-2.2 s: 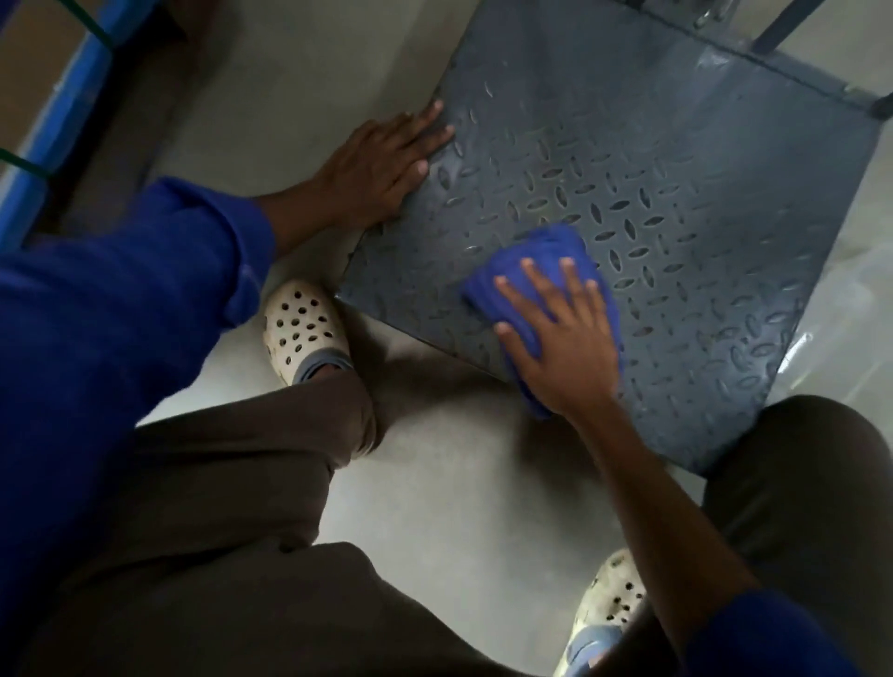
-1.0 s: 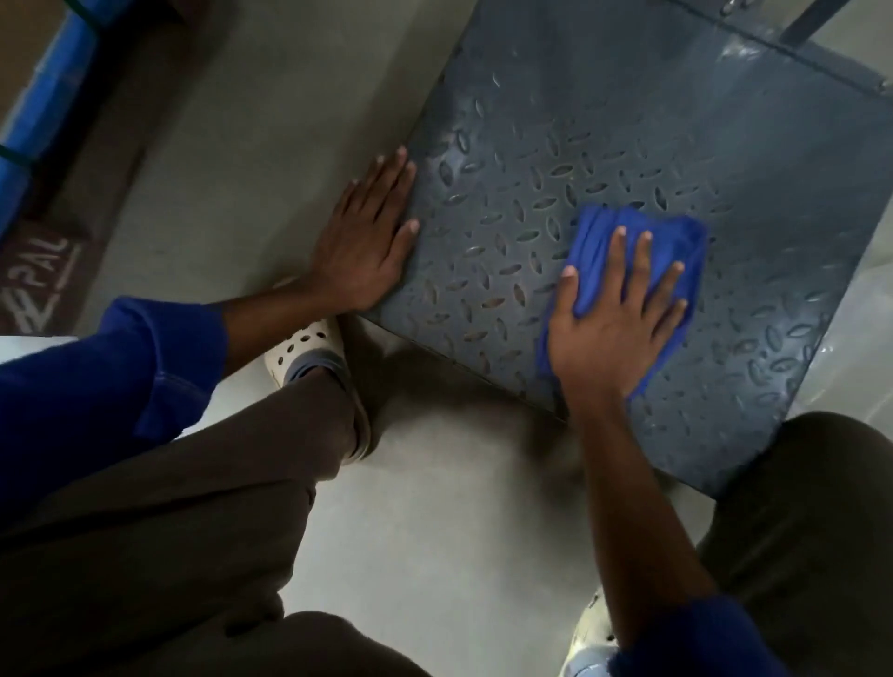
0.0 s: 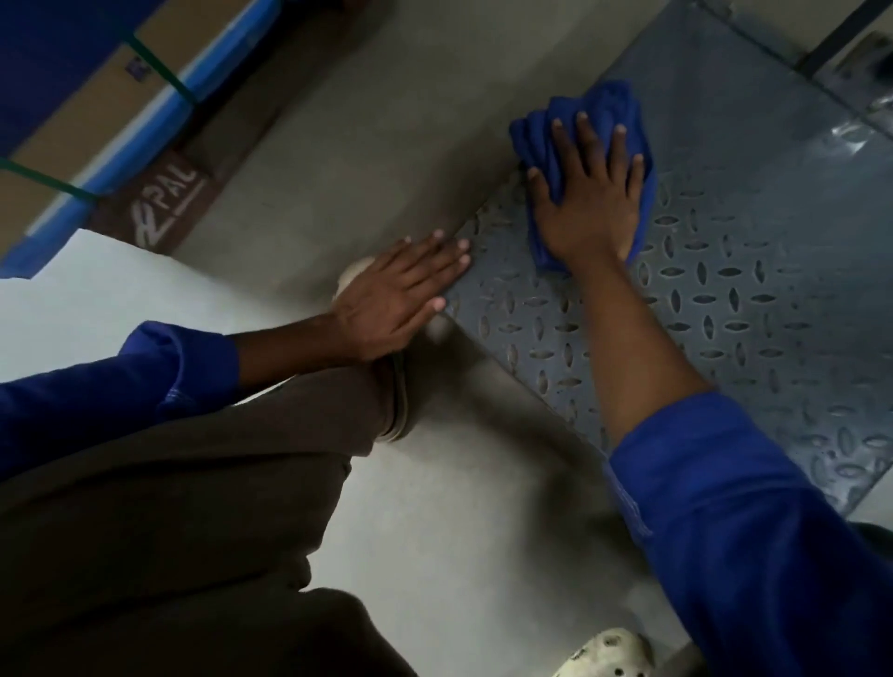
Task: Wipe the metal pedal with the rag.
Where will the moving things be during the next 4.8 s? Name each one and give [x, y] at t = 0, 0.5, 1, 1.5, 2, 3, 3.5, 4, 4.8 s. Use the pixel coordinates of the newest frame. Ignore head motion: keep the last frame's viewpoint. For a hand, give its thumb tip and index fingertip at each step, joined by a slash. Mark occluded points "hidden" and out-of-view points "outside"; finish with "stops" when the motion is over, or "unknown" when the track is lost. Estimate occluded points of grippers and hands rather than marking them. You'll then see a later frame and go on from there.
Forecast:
blue cloth rag: [583, 170] [575, 200] [587, 277] [666, 340] [769, 403] [868, 422] [751, 383] [645, 279] [614, 136]
left hand: [440, 292]/[462, 247] [385, 326]/[423, 289] [408, 330]/[439, 294] [510, 318]/[513, 243] [574, 324]/[571, 253] [647, 357]/[583, 288] [606, 330]/[528, 292] [543, 283]/[505, 244] [562, 234]/[524, 188]
right hand: [536, 162]/[566, 118] [519, 192]/[549, 142] [537, 263]/[575, 217] [616, 316]/[667, 280] [721, 366]/[781, 344] [818, 384]/[879, 363] [698, 372]/[742, 333] [601, 291]/[606, 238] [580, 145]/[570, 104]

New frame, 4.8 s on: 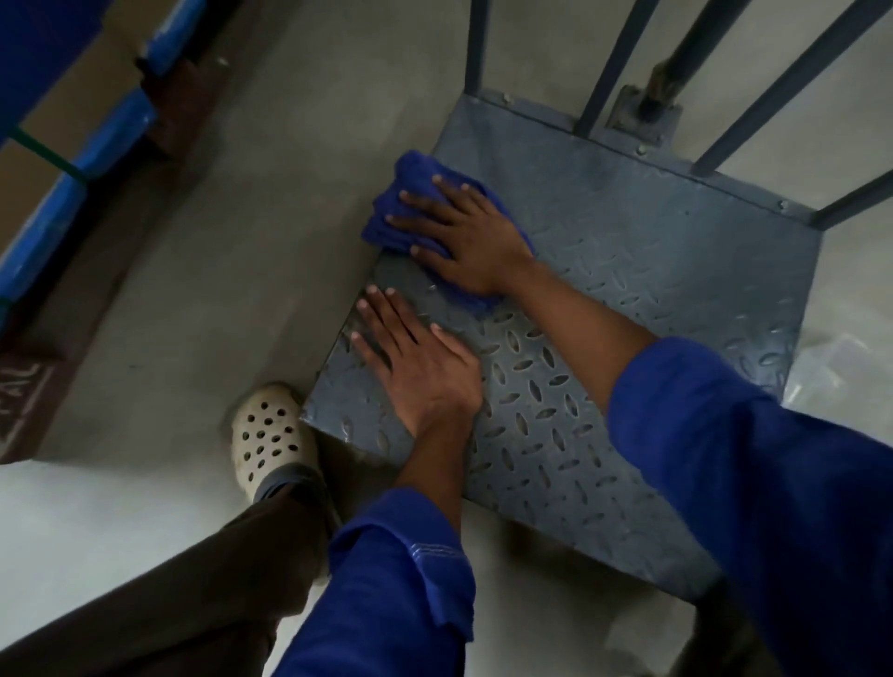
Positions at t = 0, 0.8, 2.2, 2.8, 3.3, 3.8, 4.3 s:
blue cloth rag: [444, 228] [672, 286] [558, 235] [589, 292] [613, 357] [440, 307] [673, 394]
left hand: [428, 326]/[379, 295] [497, 273]/[459, 233] [486, 287]/[435, 258] [483, 339]/[427, 313] [481, 354]/[426, 320] [403, 378]/[346, 356] [413, 374]/[349, 352]
right hand: [416, 243]/[395, 209] [628, 260]/[662, 232] [515, 226]/[533, 187] [549, 299]/[554, 258] [566, 339]/[597, 304] [402, 326]/[398, 280] [622, 393]/[650, 348]

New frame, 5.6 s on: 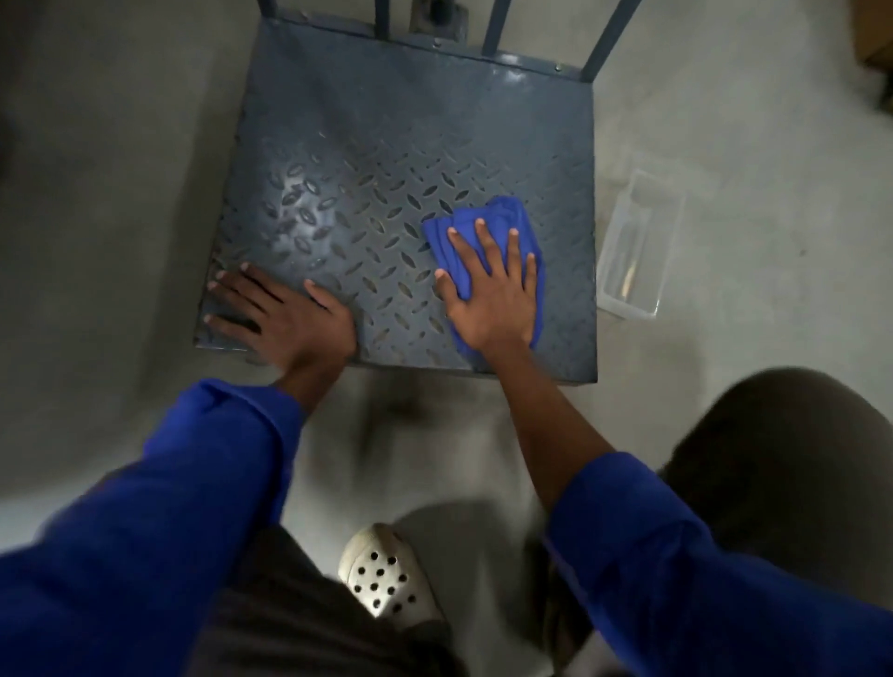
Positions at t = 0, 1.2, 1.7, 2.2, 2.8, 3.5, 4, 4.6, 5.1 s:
blue cloth rag: [488, 271] [542, 268] [376, 288] [380, 252] [292, 318] [251, 305] [484, 325] [539, 325] [571, 311]
left hand: [309, 284]/[244, 274] [379, 327]/[338, 278] [275, 322]/[231, 287] [275, 388]/[218, 334] [282, 386]/[221, 339] [248, 403]/[221, 339] [392, 362]/[373, 320] [465, 333]/[440, 274] [522, 280]/[493, 233]
right hand: [443, 270]/[465, 226] [495, 263]/[518, 226] [328, 301]/[334, 251] [331, 261]/[337, 213] [265, 352]/[234, 313] [222, 322]/[194, 296] [451, 328]/[461, 291] [504, 320]/[511, 285] [563, 299]/[571, 265]

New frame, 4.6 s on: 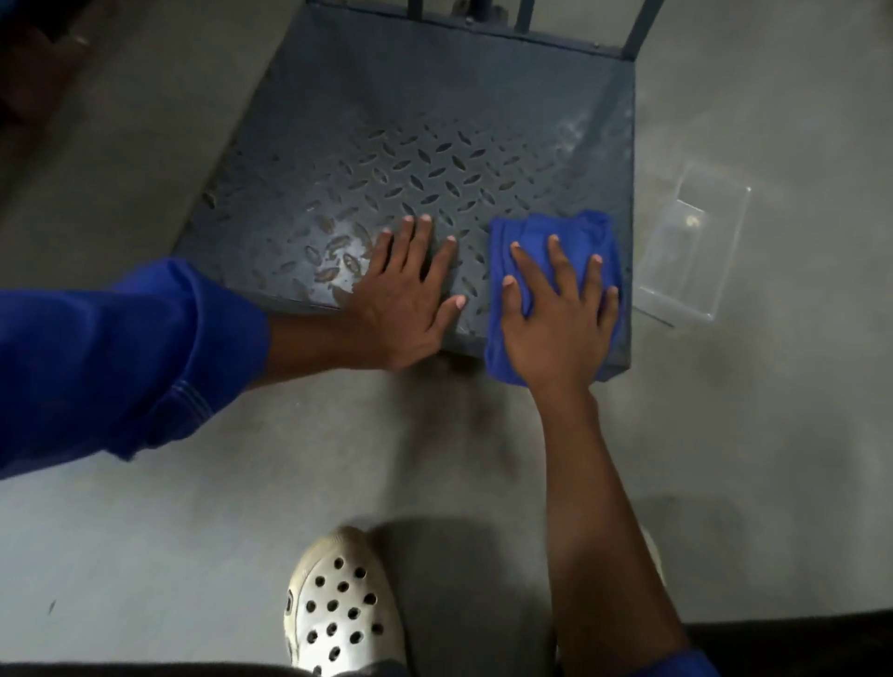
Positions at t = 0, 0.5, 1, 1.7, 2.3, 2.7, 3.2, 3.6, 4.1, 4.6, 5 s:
blue cloth rag: [554, 290] [596, 281] [592, 315] [595, 222] [595, 138] [582, 107] [544, 240] [500, 281] [590, 235] [575, 157] [516, 110]
left hand: [460, 287]/[441, 229] [538, 243]/[507, 194] [546, 231]/[517, 184] [540, 190]/[527, 148] [542, 100]/[526, 62] [520, 121]/[505, 84] [453, 205]/[424, 167] [433, 229]/[414, 184] [438, 226]/[418, 177] [449, 153]/[426, 115] [444, 149]/[429, 114]
right hand: [510, 277]/[523, 244] [586, 263]/[597, 227] [572, 305]/[589, 265] [574, 197]/[601, 162] [575, 119]/[595, 90] [556, 92]/[561, 62] [519, 223]/[523, 194] [483, 279]/[475, 233] [572, 216]/[575, 188] [533, 134]/[564, 99] [500, 103]/[494, 70]

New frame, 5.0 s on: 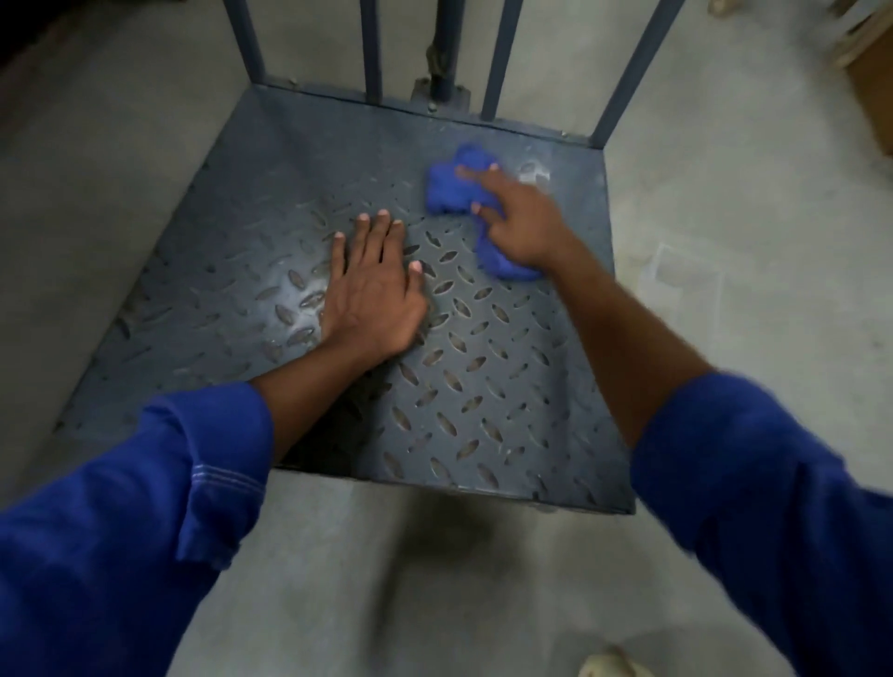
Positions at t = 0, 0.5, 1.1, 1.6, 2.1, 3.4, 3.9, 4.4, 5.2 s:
blue cloth rag: [488, 209] [563, 287] [525, 356] [550, 189] [495, 237] [524, 202] [419, 240] [356, 513] [433, 155]
left hand: [412, 256]/[394, 215] [373, 330]/[373, 287] [382, 288]/[370, 247] [421, 192]/[400, 155] [405, 207]/[401, 172] [381, 212]/[359, 170] [346, 220]/[336, 169] [268, 398]/[269, 342] [306, 203]/[277, 164]
right hand: [472, 204]/[462, 168] [560, 277]/[551, 228] [517, 338]/[521, 283] [533, 177]/[536, 151] [474, 232]/[452, 202] [507, 192]/[503, 165] [398, 245]/[364, 206] [361, 509]/[281, 481] [416, 150]/[412, 120]

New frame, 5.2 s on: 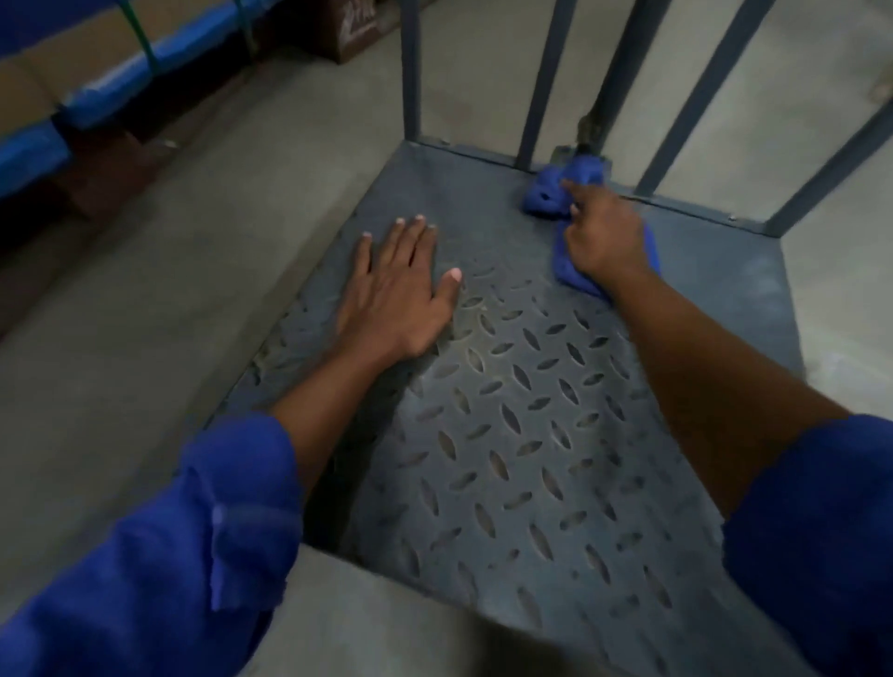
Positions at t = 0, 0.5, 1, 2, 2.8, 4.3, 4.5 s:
blue cloth rag: [586, 223] [553, 225] [468, 513] [535, 248] [442, 358] [396, 218] [345, 327]
left hand: [452, 263]/[426, 219] [437, 258]/[423, 210] [385, 388]/[396, 356] [397, 287]/[382, 248] [354, 314]/[364, 273] [246, 410]/[224, 371] [244, 408]/[205, 371]
right hand: [571, 217]/[567, 185] [554, 226]/[525, 194] [472, 512]/[399, 470] [518, 240]/[516, 206] [402, 356]/[375, 329] [361, 209]/[351, 178] [311, 334]/[283, 295]

